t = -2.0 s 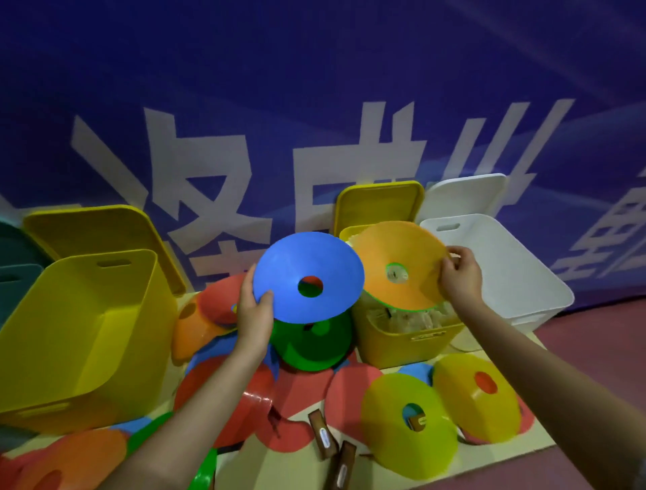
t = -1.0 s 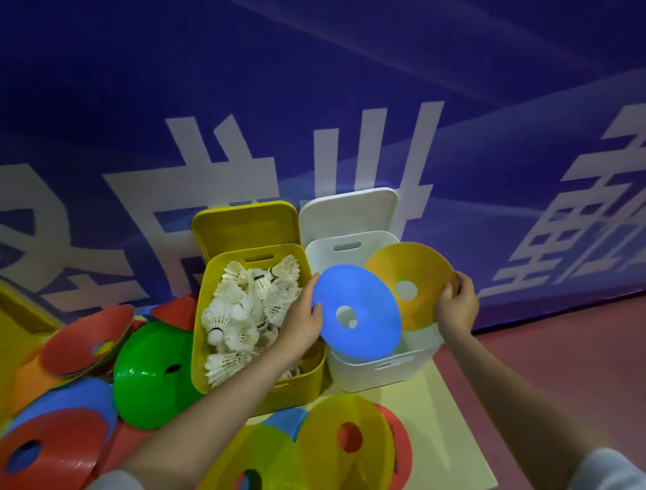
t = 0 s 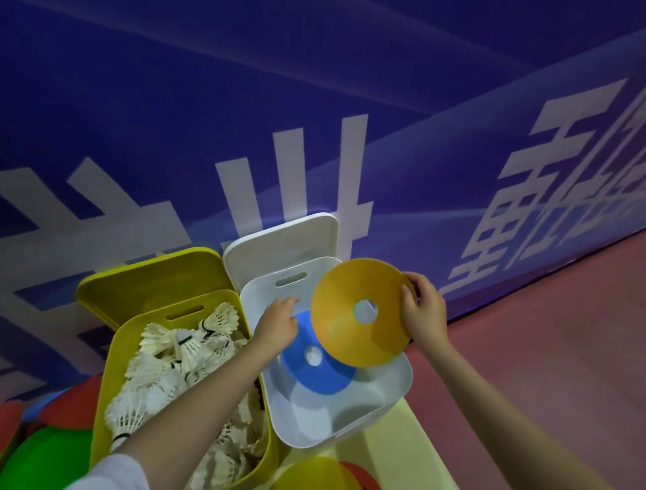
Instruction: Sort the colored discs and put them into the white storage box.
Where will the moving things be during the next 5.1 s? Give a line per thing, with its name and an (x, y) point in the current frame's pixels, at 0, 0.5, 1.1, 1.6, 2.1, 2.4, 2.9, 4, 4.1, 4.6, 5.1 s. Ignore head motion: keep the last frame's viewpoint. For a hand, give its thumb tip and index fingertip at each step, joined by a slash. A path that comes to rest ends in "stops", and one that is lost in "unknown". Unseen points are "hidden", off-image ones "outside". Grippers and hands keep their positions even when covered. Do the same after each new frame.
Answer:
blue disc cone: (315, 359) (331, 375) (331, 375) (331, 375) (331, 375) (331, 375) (331, 375) hidden hidden hidden hidden
orange disc cone: (363, 312) (301, 347) (305, 381) stops
yellow disc cone: outside outside outside outside outside outside outside outside outside outside (204, 415)
yellow disc cone: (318, 477) (318, 477) (318, 477) (318, 477) outside outside outside outside outside (283, 437) (297, 400)
left hand: (291, 316)/(295, 296) (253, 329)/(242, 304) (262, 327)/(245, 306) (209, 480)/(227, 452) outside outside outside outside outside outside (120, 459)/(102, 420)
right hand: (404, 285)/(399, 277) (317, 325)/(317, 317) (309, 337)/(308, 318) outside outside outside outside (297, 453)/(289, 414) (303, 466)/(299, 420) (352, 408)/(376, 360) (335, 361)/(339, 328)

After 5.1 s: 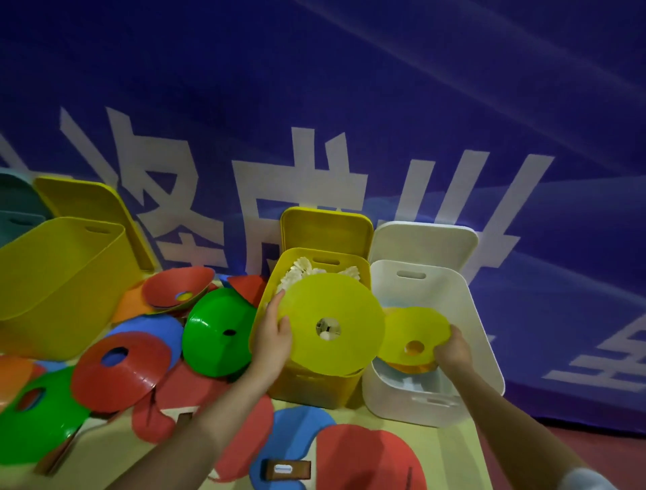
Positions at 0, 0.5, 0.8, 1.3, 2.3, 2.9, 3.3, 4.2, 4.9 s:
yellow disc cone: (331, 324) (393, 317) (421, 324) (407, 338) stops
yellow disc cone: (412, 337) (457, 356) (457, 356) hidden hidden hidden hidden hidden hidden
green disc cone: (220, 332) (220, 332) (220, 332) (220, 332) (220, 332) (220, 332) (228, 334) (207, 329) (208, 332)
red disc cone: (120, 370) (120, 370) (120, 370) (120, 370) (120, 370) (120, 370) (127, 375) (108, 382) (120, 467)
left hand: (285, 316)/(283, 289) (352, 305)/(351, 278) (388, 308)/(387, 283) (388, 323)/(380, 304) (312, 274)/(318, 259) (118, 332)/(116, 317) (115, 343)/(109, 340) (100, 365)/(109, 366) (86, 414)/(82, 390)
right hand: (435, 345)/(444, 328) (458, 319)/(461, 292) (475, 321)/(478, 301) (482, 322)/(479, 302) (359, 289)/(354, 280) (214, 328)/(226, 312) (228, 348)/(263, 332) (236, 346)/(231, 350) (237, 339)/(239, 340)

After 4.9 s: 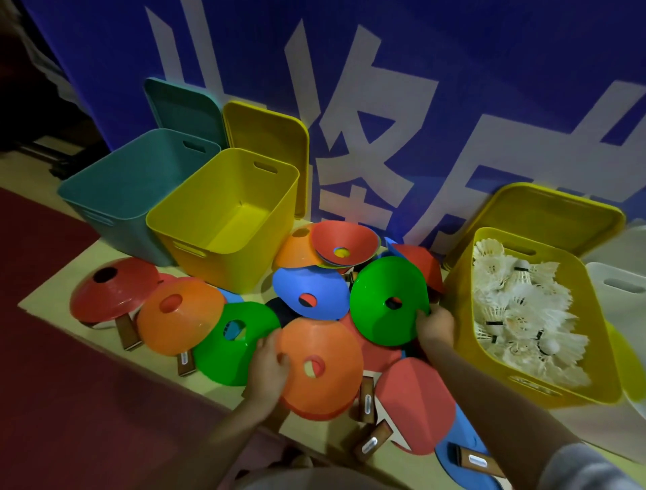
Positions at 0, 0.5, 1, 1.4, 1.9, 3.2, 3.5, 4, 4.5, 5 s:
green disc cone: (390, 301) (396, 297) (398, 304) (399, 301) (441, 254) outside outside outside outside hidden
orange disc cone: (319, 365) (310, 351) (318, 347) (321, 339) (339, 279) (601, 322) outside outside (624, 358) (637, 364)
red disc cone: (321, 412) (319, 395) (318, 378) (316, 364) stops
left hand: (287, 355)/(278, 331) (296, 321)/(303, 308) (301, 303)/(307, 296) (317, 303)/(316, 304) (310, 247)/(317, 237) (539, 291)/(541, 271) (599, 286)/(597, 267) (614, 316)/(614, 297) (605, 332)/(584, 318) (605, 287)/(614, 276)
right hand: (422, 315)/(419, 315) (433, 284)/(428, 272) (436, 289)/(428, 291) (433, 284)/(426, 285) (480, 255)/(485, 234) (643, 364)/outside outside outside outside outside

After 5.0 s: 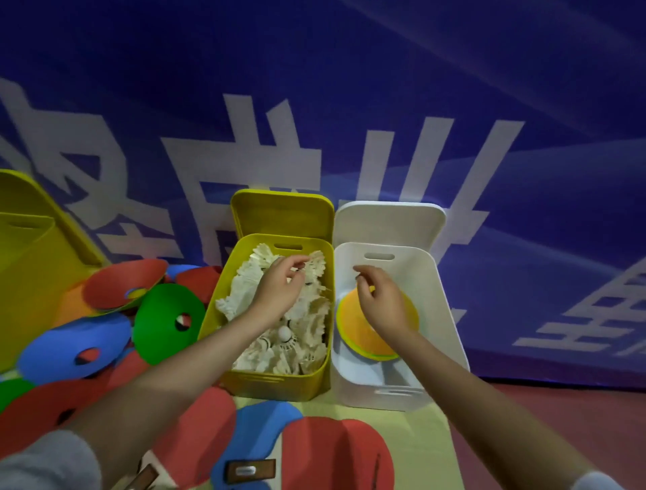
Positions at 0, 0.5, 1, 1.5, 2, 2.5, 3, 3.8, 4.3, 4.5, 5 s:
green disc cone: (169, 323) (169, 323) (158, 325) (145, 333) (116, 314) (129, 294) (270, 283) (374, 313) (388, 334) stops
red disc cone: (50, 414) (50, 414) (48, 436) (51, 418) (32, 376) (66, 348) (192, 316) (295, 316) (370, 296) (390, 300) (383, 323)
left hand: (300, 267)/(310, 255) (112, 305)/(126, 290) (48, 395)/(53, 376) (46, 372)/(66, 356) (16, 340)/(25, 322) (38, 314)/(46, 293) (152, 291)/(161, 270) (249, 289)/(254, 271) (328, 267)/(337, 251) (353, 273)/(361, 256) (358, 303)/(357, 291)
right hand: (362, 278)/(354, 268) (206, 287)/(202, 276) (174, 329)/(204, 303) (178, 330)/(185, 319) (165, 303)/(168, 282) (198, 285)/(199, 257) (329, 292)/(332, 262) (393, 318)/(403, 306) (442, 304)/(444, 286) (444, 303)/(443, 286) (448, 305)/(444, 286)

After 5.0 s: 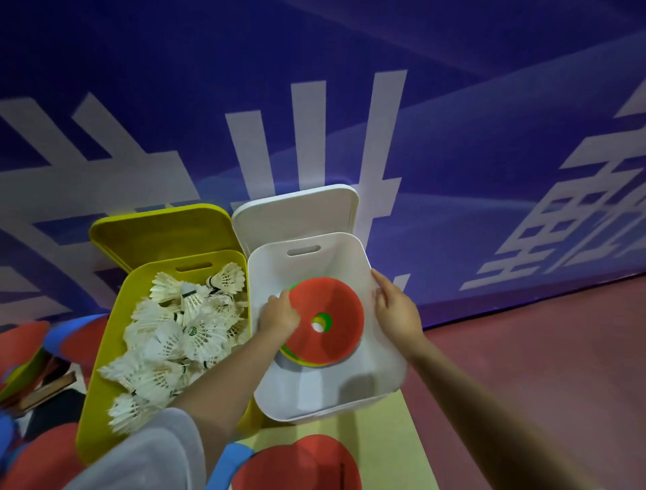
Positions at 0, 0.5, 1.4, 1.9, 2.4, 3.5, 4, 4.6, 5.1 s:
red disc cone: (20, 346) (20, 346) (20, 346) (6, 366) (21, 364) outside outside (114, 349) (199, 337)
red disc cone: (85, 340) (85, 340) (85, 340) (67, 344) (57, 343) outside (11, 359) (230, 314) (313, 322)
left hand: (291, 307)/(289, 292) (295, 299)/(297, 280) outside outside outside outside outside (35, 347)/(36, 307) (134, 332)/(135, 299)
right hand: (380, 289)/(373, 268) (373, 293)/(369, 274) (25, 379)/(38, 349) (60, 356)/(98, 311) (42, 372)/(78, 316) (7, 333)/(22, 321) (73, 326)/(73, 290) (292, 306)/(296, 273) (359, 311)/(349, 289)

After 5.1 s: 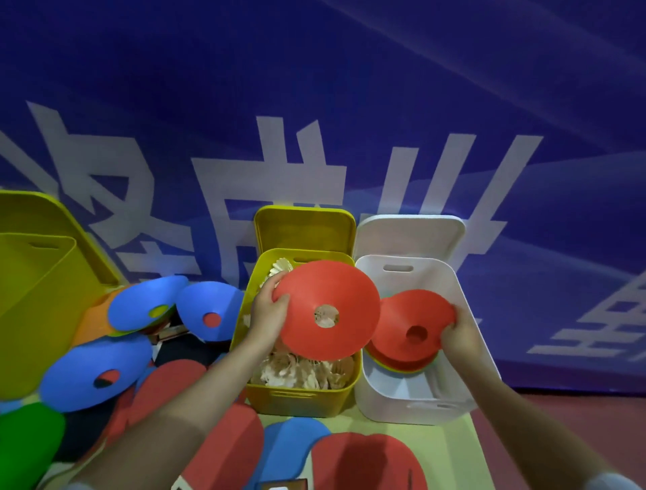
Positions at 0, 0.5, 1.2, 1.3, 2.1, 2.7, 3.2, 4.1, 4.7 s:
red disc cone: (326, 310) (367, 305) (423, 321) (418, 321) (404, 331) stops
red disc cone: (413, 325) (413, 339) (396, 355) (396, 355) hidden hidden hidden hidden hidden
blue disc cone: (147, 302) (147, 302) (147, 302) (147, 302) (147, 302) (147, 302) (147, 302) (148, 306) (106, 304)
blue disc cone: (210, 310) (210, 310) (210, 310) (210, 310) (210, 310) (210, 310) (220, 312) (236, 317) (204, 271)
left hand: (284, 293)/(289, 268) (323, 289)/(328, 265) (390, 296)/(393, 278) (386, 302)/(387, 285) (371, 287)/(377, 272) (153, 312)/(158, 296) (105, 313)/(104, 299) (141, 286)/(149, 272) (82, 282)/(91, 267)
right hand: (454, 327)/(445, 307) (423, 324)/(431, 315) (472, 309)/(465, 295) (472, 309)/(466, 295) (443, 302)/(445, 286) (233, 298)/(230, 287) (216, 324)/(236, 311) (233, 332)/(243, 329) (216, 272)/(225, 244)

